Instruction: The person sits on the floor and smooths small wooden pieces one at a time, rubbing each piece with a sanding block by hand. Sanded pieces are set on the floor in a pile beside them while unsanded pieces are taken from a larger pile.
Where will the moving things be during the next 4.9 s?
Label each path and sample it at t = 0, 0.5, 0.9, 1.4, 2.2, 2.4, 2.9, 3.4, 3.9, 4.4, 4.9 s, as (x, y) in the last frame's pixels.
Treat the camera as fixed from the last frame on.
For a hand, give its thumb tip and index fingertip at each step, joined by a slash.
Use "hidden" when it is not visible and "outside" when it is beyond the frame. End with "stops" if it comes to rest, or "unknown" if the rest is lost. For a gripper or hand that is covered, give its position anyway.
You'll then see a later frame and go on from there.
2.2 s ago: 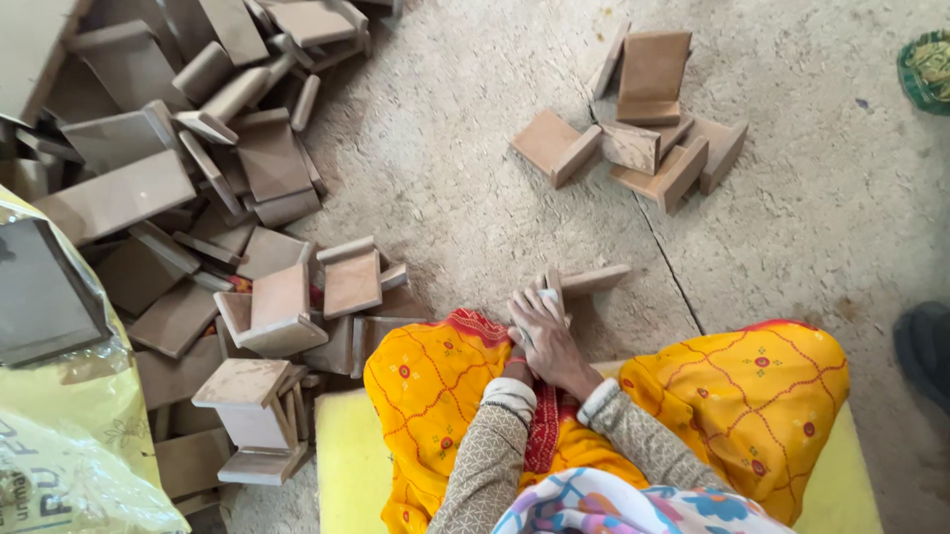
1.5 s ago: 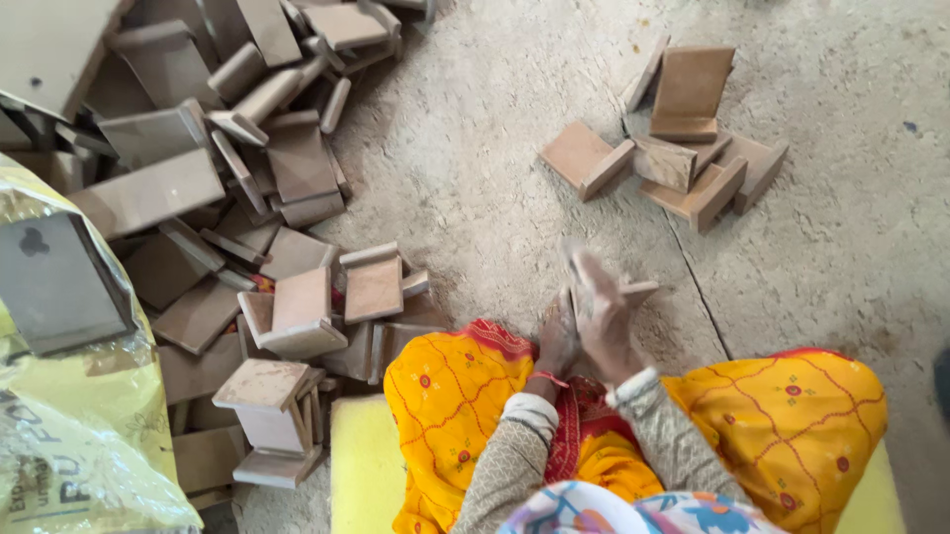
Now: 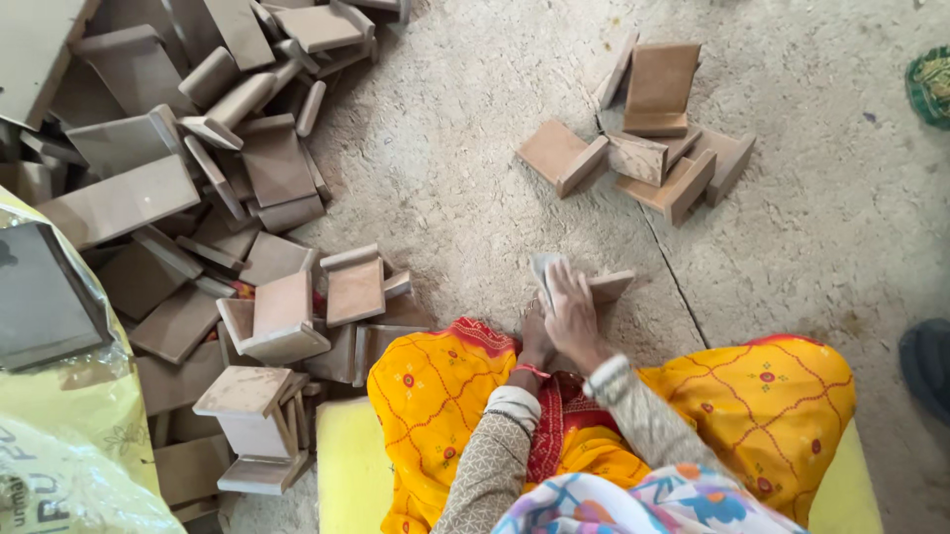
brown wooden stand piece: (588, 292) (591, 289) (587, 290) (586, 290) (575, 314) (572, 308) (554, 300) stops
grey sanding block: (549, 277) (549, 279) (548, 297) (549, 298) (575, 303) (566, 286) (544, 275) (552, 273) (578, 276) (590, 291) (585, 301)
left hand: (566, 297)/(557, 286) (572, 302)/(562, 293) (570, 298)/(566, 288) (570, 298)/(566, 286) (563, 292)/(527, 308) (553, 286)/(522, 297) (534, 278)/(515, 287) stops
right hand: (541, 294)/(552, 262) (539, 296)/(550, 264) (547, 323)/(551, 289) (549, 327)/(552, 293) (561, 338)/(551, 303) (549, 320)/(544, 283) (541, 313)/(525, 275) (547, 306)/(533, 268) (556, 301)/(559, 263) (563, 315)/(569, 278) (560, 324)/(569, 284)

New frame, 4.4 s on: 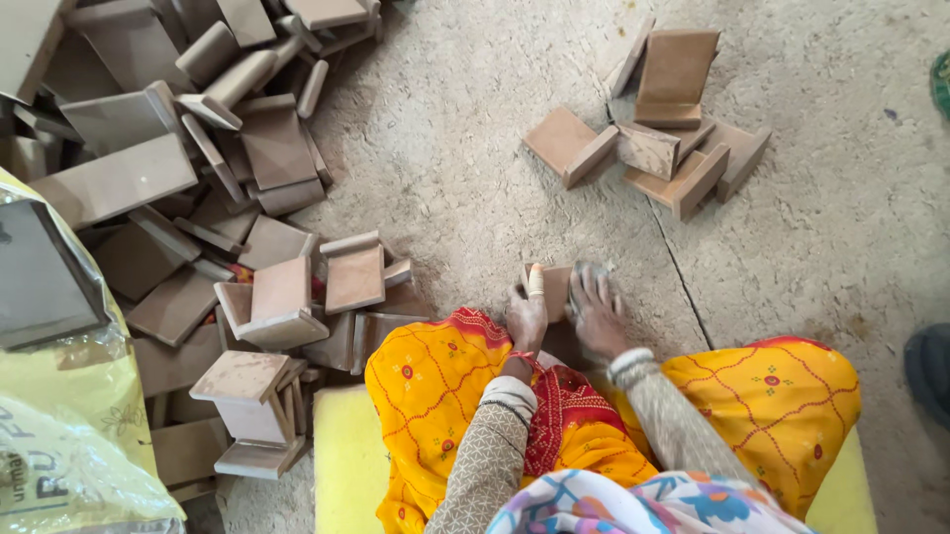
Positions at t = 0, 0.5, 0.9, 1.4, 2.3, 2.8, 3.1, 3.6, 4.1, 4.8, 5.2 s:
brown wooden stand piece: (558, 295) (559, 289) (570, 288) (569, 287) (557, 276) (563, 311) (559, 310) (549, 316) (562, 309) (551, 310) (549, 305)
grey sanding block: (592, 283) (587, 294) (574, 312) (566, 309) (596, 283) (597, 311) (583, 319) (557, 285) (575, 263) (564, 310) (565, 301)
left hand: (537, 267)/(521, 282) (538, 263)/(521, 278) (538, 260)/(524, 278) (543, 261)/(522, 280) (513, 285)/(521, 267) (539, 304)/(536, 282) (539, 306)/(540, 272) stops
right hand: (564, 307)/(572, 270) (561, 316)/(572, 276) (551, 339)/(556, 297) (559, 332)/(557, 293) (586, 281)/(587, 263) (592, 308)/(587, 312) (580, 321)/(578, 304) (554, 303)/(550, 272) (579, 285)/(567, 255) (577, 324)/(563, 289) (580, 315)/(567, 280)

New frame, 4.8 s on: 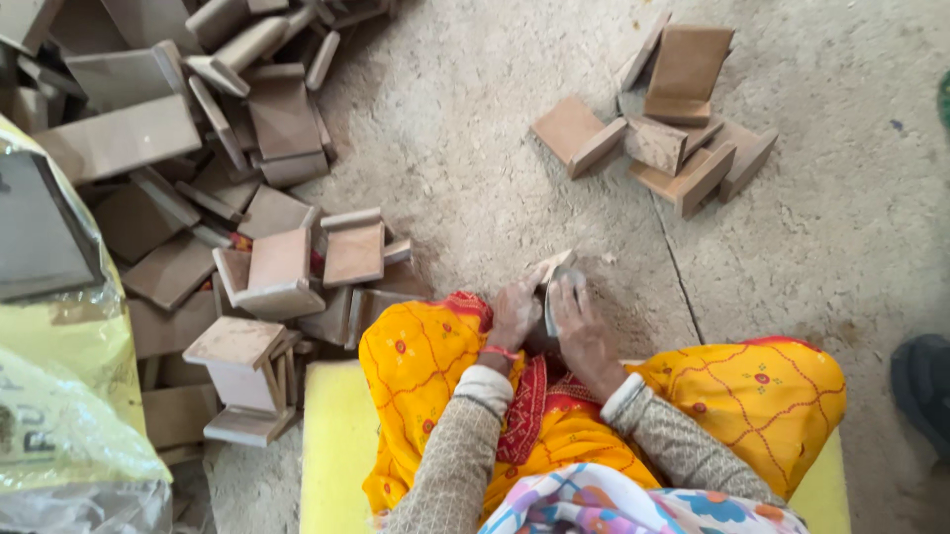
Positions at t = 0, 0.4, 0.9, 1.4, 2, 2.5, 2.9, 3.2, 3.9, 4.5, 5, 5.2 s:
grey sanding block: (560, 301) (561, 292) (561, 297) (565, 289) (569, 286) (573, 273) (578, 263) (573, 275) (573, 258) (554, 325) (557, 287) (570, 276)
right hand: (571, 316)/(561, 280) (575, 307)/(565, 272) (575, 314)/(565, 277) (582, 311)/(565, 273) (576, 312)/(571, 273) (584, 294)/(577, 257) (586, 284)/(583, 247) (585, 298)/(577, 261) (572, 274)/(576, 253) (562, 326)/(550, 301) (564, 310)/(567, 269) (576, 299)/(576, 256)

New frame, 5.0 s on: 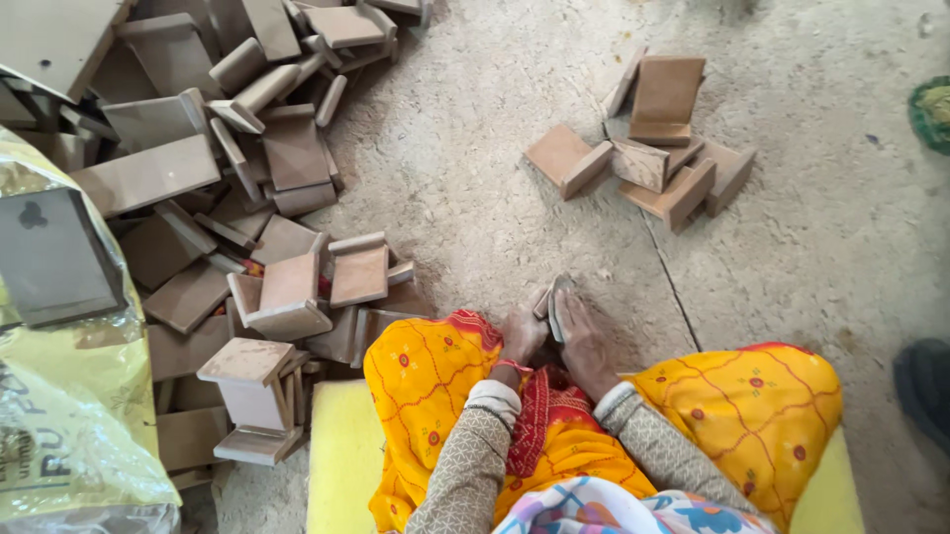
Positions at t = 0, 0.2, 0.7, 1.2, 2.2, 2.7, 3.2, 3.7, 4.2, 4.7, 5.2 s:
brown wooden stand piece: (548, 322) (559, 320) (570, 321) (568, 324) (554, 329) (552, 328) (563, 327) (569, 318) (568, 321) (570, 326) (580, 325)
grey sanding block: (558, 306) (571, 295) (575, 278) (569, 277) (554, 300) (549, 313) (570, 298) (572, 283) (571, 277) (574, 281) (601, 316)
left hand: (555, 308)/(550, 283) (557, 313)/(548, 285) (567, 309)/(558, 283) (565, 304)/(560, 287) (560, 301)/(560, 299) (564, 310)/(561, 311) (565, 310)/(562, 281) stops
right hand: (566, 329)/(567, 288) (578, 318)/(575, 276) (591, 294)/(574, 259) (584, 302)/(571, 266) (572, 319)/(560, 282) (565, 335)/(554, 295) (586, 326)/(578, 279) (583, 303)/(572, 270) (577, 297)/(573, 260) (582, 300)/(587, 273) (613, 323)/(607, 302)

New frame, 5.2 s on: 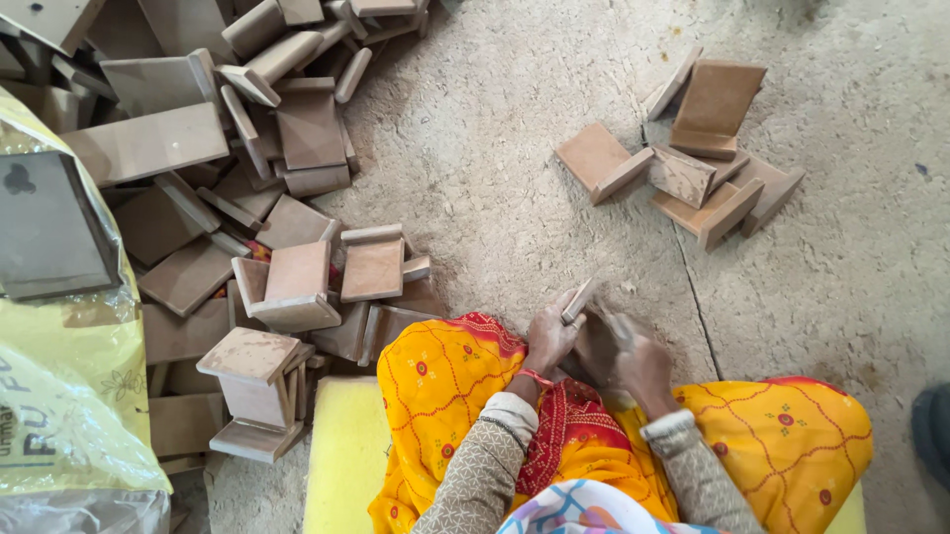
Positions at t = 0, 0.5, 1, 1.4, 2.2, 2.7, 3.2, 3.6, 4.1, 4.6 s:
brown wooden stand piece: (591, 331) (608, 322) (601, 329) (579, 334) (593, 325) stops
grey sanding block: (613, 323) (645, 293) (623, 320) (587, 310) (601, 276) (600, 276) (595, 286) (596, 299) (603, 298) (606, 291)
left hand: (584, 315)/(576, 284) (594, 317)/(580, 279) (592, 323)/(593, 291) (586, 318)/(587, 299) (589, 317)/(581, 295) (590, 320)/(580, 310) (591, 318)/(591, 313) (586, 314)/(579, 317) (594, 321)/(591, 291) (589, 323)/(590, 292)
right hand: (625, 332)/(620, 310) (647, 301)/(646, 293) (636, 328)/(639, 316) (602, 329)/(602, 295) (608, 287)/(617, 258) (600, 289)/(603, 266) (604, 305)/(607, 273) (603, 326)/(613, 292) (605, 326)/(618, 294) (603, 315)/(619, 285)

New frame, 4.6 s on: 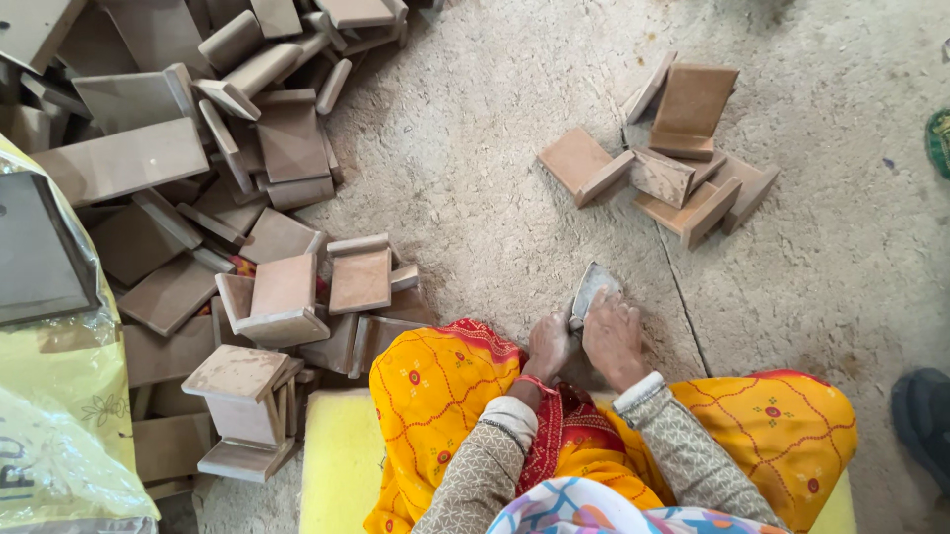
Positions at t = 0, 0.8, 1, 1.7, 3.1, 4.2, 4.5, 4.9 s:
brown wooden stand piece: (582, 334) (586, 330) (581, 335) (584, 331) (576, 351) (557, 339) (572, 337) (574, 336)
grey sanding block: (594, 292) (593, 279) (586, 295) (593, 278) (584, 310) (573, 285) (562, 310) (567, 305)
left hand: (578, 325)/(578, 294) (582, 323)/(576, 292) (578, 325)/(575, 304) (581, 324)/(573, 293) (574, 323)/(579, 306) (557, 317)/(560, 301) (560, 315)/(568, 312) (561, 320)/(564, 311)
right hand: (592, 316)/(606, 286) (595, 300)/(602, 275) (587, 324)/(595, 293) (593, 308)/(603, 284) (591, 325)/(599, 298) (571, 309)/(582, 291) (565, 339)/(576, 309) (563, 326)/(570, 296)

